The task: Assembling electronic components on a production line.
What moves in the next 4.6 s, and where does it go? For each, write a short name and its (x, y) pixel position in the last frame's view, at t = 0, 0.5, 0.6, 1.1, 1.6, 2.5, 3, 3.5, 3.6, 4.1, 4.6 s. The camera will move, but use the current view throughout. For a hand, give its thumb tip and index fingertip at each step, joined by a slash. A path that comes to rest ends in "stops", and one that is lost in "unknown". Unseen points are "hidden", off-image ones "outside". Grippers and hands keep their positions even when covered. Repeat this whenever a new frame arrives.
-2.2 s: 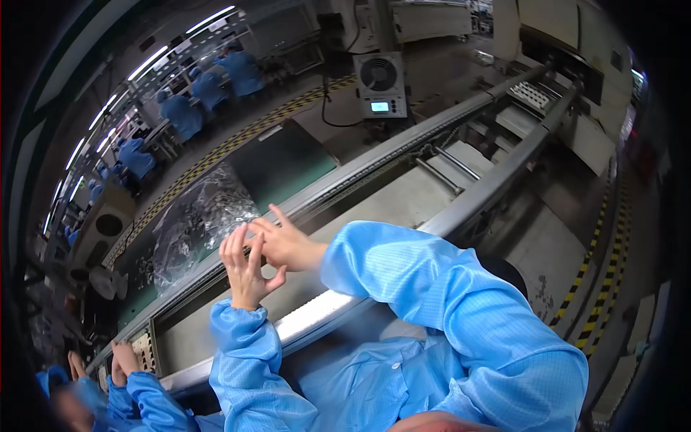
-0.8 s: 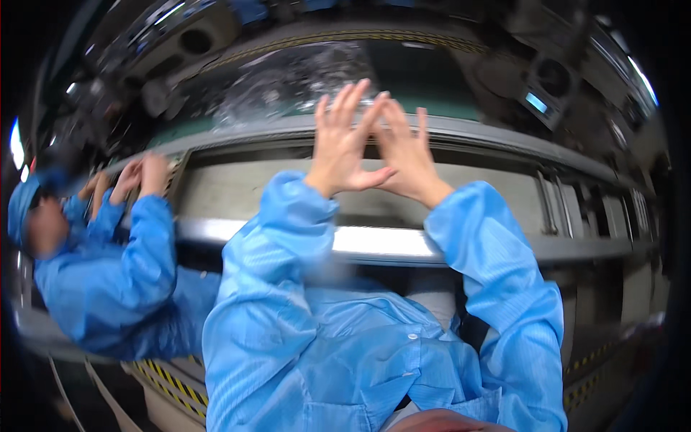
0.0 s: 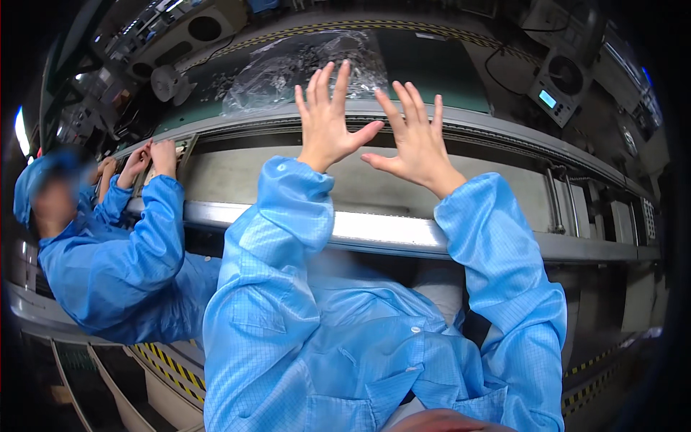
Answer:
left hand: (382, 127)/(347, 64) (379, 126)/(347, 63) (385, 133)/(350, 66) (386, 138)/(355, 74) (395, 142)/(370, 79) unknown

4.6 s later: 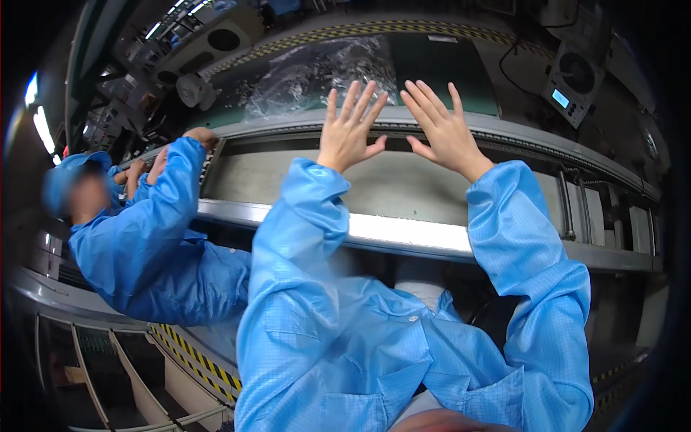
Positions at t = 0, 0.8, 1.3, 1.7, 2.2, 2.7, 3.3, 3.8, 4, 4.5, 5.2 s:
left hand: (383, 138)/(386, 94) (412, 120)/(404, 74) (411, 122)/(400, 75) (416, 122)/(408, 76) (404, 120)/(387, 111) (405, 111)/(386, 69) (404, 114)/(390, 66) (404, 114)/(380, 64) (402, 115)/(379, 66) (403, 112)/(366, 66) (399, 114)/(379, 73)
right hand: (414, 136)/(403, 93) (416, 110)/(401, 68) (406, 110)/(395, 74) (406, 107)/(394, 86) (405, 109)/(393, 85) (404, 108)/(393, 83) (402, 114)/(387, 94) stops

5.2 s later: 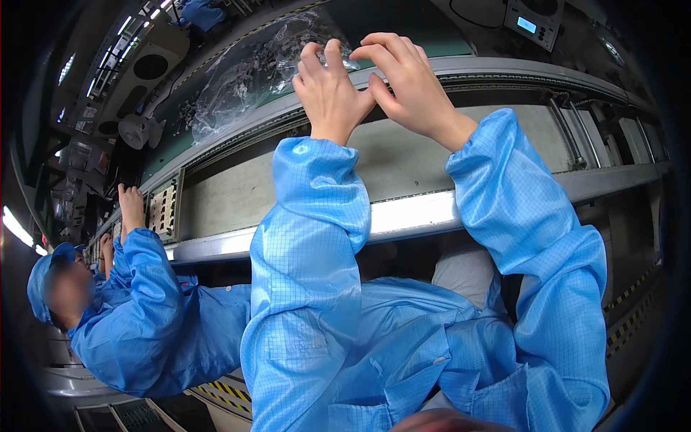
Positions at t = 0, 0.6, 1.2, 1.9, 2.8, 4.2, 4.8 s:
left hand: (370, 78)/(334, 37) (361, 79)/(339, 52) (372, 88)/(373, 76) (360, 89)/(356, 64) (361, 88)/(353, 57) (365, 94)/(358, 60) (363, 94)/(357, 61)

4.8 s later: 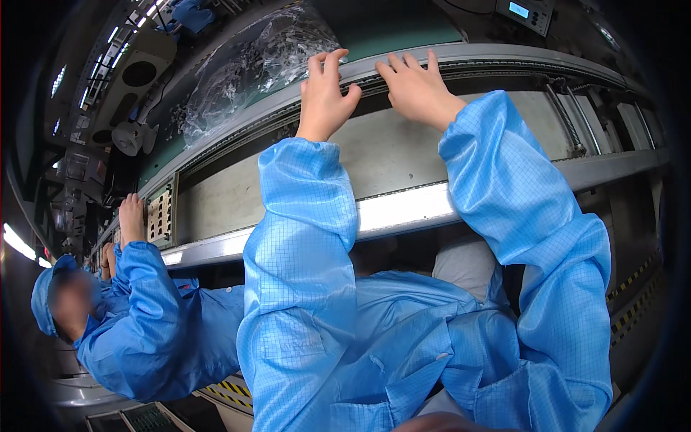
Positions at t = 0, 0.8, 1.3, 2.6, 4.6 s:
left hand: (353, 87)/(345, 54) (351, 83)/(353, 67) (352, 84)/(354, 70) (352, 84)/(349, 59) unknown

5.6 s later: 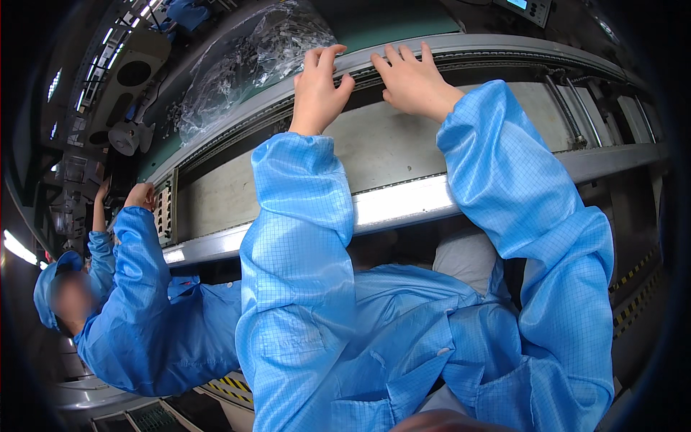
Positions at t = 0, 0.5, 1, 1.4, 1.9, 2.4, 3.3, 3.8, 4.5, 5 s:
green carrier pallet with circuit board panel: (162, 212) (162, 212) (162, 212) (162, 212) (162, 212) (162, 212) (162, 212) (162, 212) (162, 212) (204, 190)

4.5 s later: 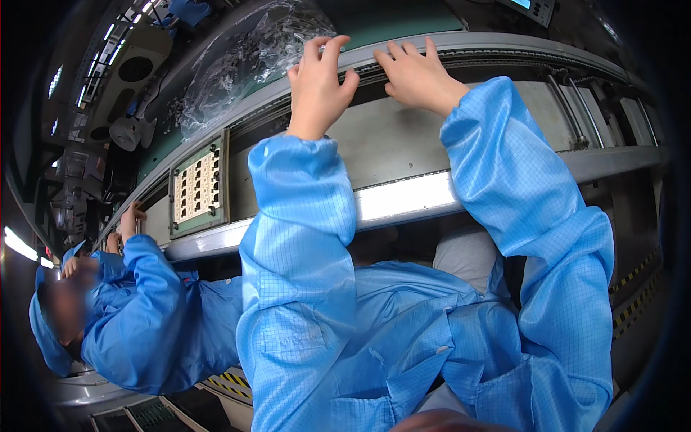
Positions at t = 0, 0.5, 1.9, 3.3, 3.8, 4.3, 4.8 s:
green carrier pallet with circuit board panel: (198, 187) (208, 181) (311, 148) stops
short wire with white connectors: hidden hidden hidden hidden (270, 80) (265, 102) (277, 103)
short wire with white connectors: hidden hidden hidden (226, 48) (342, 41) (318, 80) (322, 86)
left hand: (347, 72)/(341, 43) (160, 193)/(149, 200) (223, 75)/(221, 76) (225, 84)/(223, 81) (278, 99)/(278, 95) (274, 120)/(273, 118) (278, 129)/(278, 125)
right hand: (394, 85)/(379, 51) (387, 87)/(376, 60) (354, 56)/(347, 43) (218, 42)/(223, 41) (362, 33)/(359, 28) (352, 77)/(343, 72) (354, 79)/(349, 70)

